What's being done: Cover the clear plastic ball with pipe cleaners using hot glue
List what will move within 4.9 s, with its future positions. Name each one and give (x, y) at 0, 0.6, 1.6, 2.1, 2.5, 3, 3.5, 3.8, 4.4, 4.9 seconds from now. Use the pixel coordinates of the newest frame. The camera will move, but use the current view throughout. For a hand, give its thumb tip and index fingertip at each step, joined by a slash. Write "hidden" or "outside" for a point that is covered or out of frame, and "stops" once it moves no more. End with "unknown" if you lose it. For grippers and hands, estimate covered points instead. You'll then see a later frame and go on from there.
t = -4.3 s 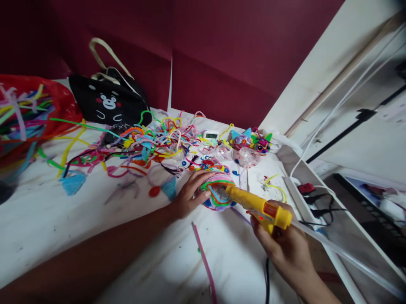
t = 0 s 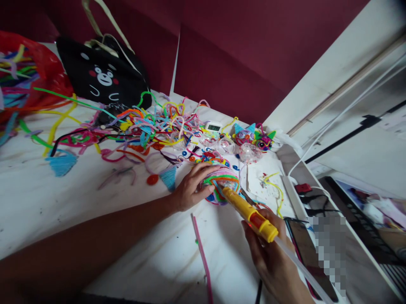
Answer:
yellow hot glue gun: (251, 216) (250, 214) (247, 211) (252, 218) (269, 214) (263, 218) (261, 220) stops
pink pipe cleaner: (203, 256) (203, 256) (203, 256) (203, 256) (203, 256) (203, 256) (203, 256) (200, 233) (222, 220) (222, 192)
right hand: (247, 229)/(250, 214) (245, 226)/(248, 213) (243, 222)/(247, 209) (249, 228)/(252, 214) (255, 225)/(260, 214) (262, 225)/(264, 223) (214, 249)/(212, 242) (205, 239)/(204, 240) (227, 233)/(221, 224) (229, 201)/(222, 187)

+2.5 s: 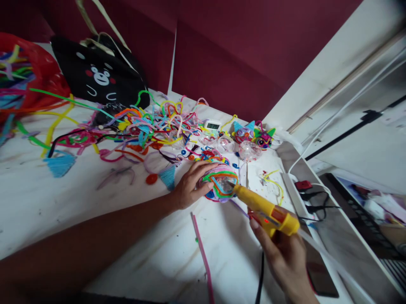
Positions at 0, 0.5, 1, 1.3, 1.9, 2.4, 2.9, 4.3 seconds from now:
yellow hot glue gun: (268, 211) (263, 215) (270, 224) stops
pink pipe cleaner: (203, 255) (203, 255) (203, 255) (200, 231) (221, 218) (221, 190) (219, 188) hidden
right hand: (255, 223)/(259, 212) (262, 223)/(264, 220) (214, 247)/(212, 240) (204, 237)/(204, 238) (226, 231)/(220, 222) (228, 199)/(221, 185) (224, 194)/(217, 183) (225, 198)/(217, 182)

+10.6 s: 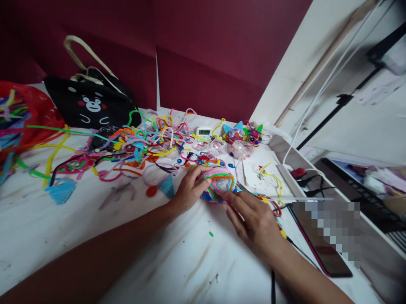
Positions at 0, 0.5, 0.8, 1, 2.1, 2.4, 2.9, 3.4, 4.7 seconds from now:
yellow hot glue gun: (268, 208) (268, 208) (259, 207) (259, 208) (250, 192) (250, 193) stops
pink pipe cleaner: (219, 194) (231, 215) stops
right hand: (226, 207)/(220, 195) (271, 218)/(268, 211) (267, 221)/(267, 216) (268, 220)/(269, 217) (258, 208)/(261, 196) (258, 211)/(260, 205) (252, 211)/(257, 205) (251, 208)/(255, 203) (254, 208)/(260, 212)

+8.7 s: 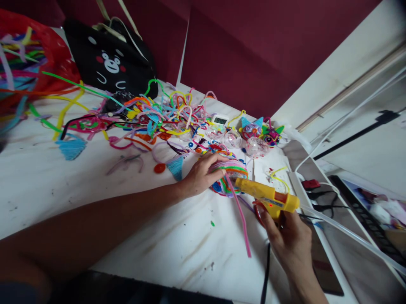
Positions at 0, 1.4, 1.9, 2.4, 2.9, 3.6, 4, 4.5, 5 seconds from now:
right hand: (261, 211)/(267, 207) (260, 211)/(267, 212) (262, 214)/(269, 213) (261, 212)/(268, 210) (262, 212)/(270, 213) (264, 215)/(271, 216) (261, 211)/(268, 211) (259, 210)/(265, 207) (259, 208)/(266, 208)

